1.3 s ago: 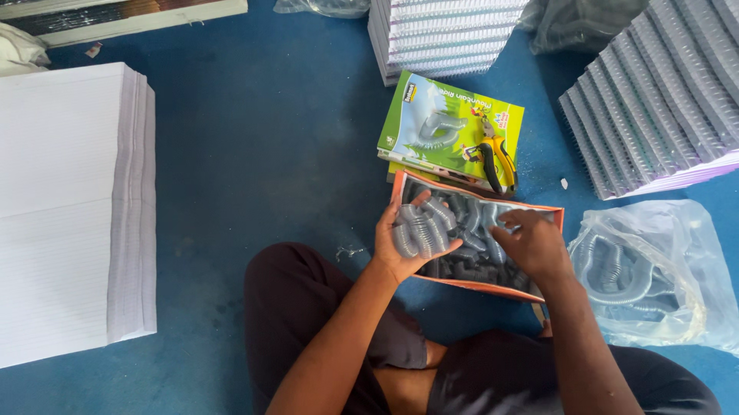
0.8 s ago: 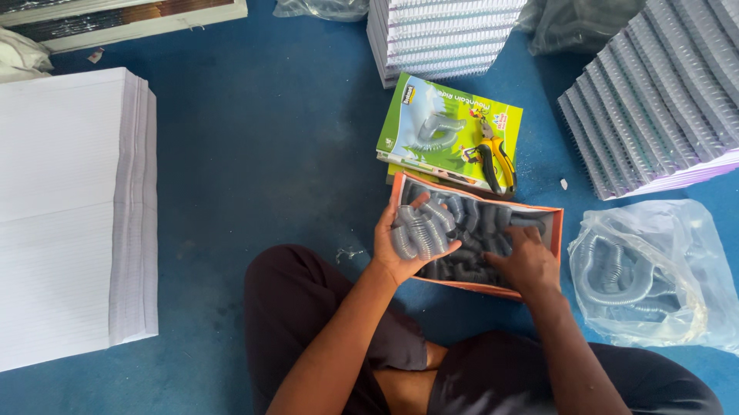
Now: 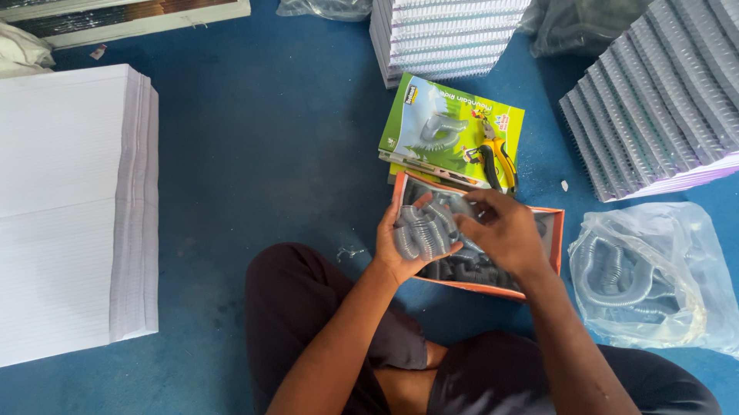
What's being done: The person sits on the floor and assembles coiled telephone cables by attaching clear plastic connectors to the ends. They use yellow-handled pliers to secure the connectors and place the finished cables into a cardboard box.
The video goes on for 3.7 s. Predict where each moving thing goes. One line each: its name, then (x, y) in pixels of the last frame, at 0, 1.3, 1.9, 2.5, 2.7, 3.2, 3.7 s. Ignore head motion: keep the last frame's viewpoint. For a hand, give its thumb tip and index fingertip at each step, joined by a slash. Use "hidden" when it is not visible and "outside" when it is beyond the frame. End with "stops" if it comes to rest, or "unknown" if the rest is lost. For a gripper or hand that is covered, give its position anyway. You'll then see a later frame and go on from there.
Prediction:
short clear plastic coil: hidden hidden hidden hidden (418, 257) (460, 325) (460, 325)
short clear plastic coil: hidden hidden (464, 213) (443, 215) hidden hidden hidden
left hand: (393, 198)/(427, 194) (391, 195)/(410, 183) (389, 196)/(425, 194) stops
right hand: (458, 221)/(466, 201) (457, 261)/(469, 230) (465, 229)/(481, 213) (441, 236)/(460, 219) (476, 229)/(492, 217) (470, 259)/(483, 242) (467, 221)/(488, 209)

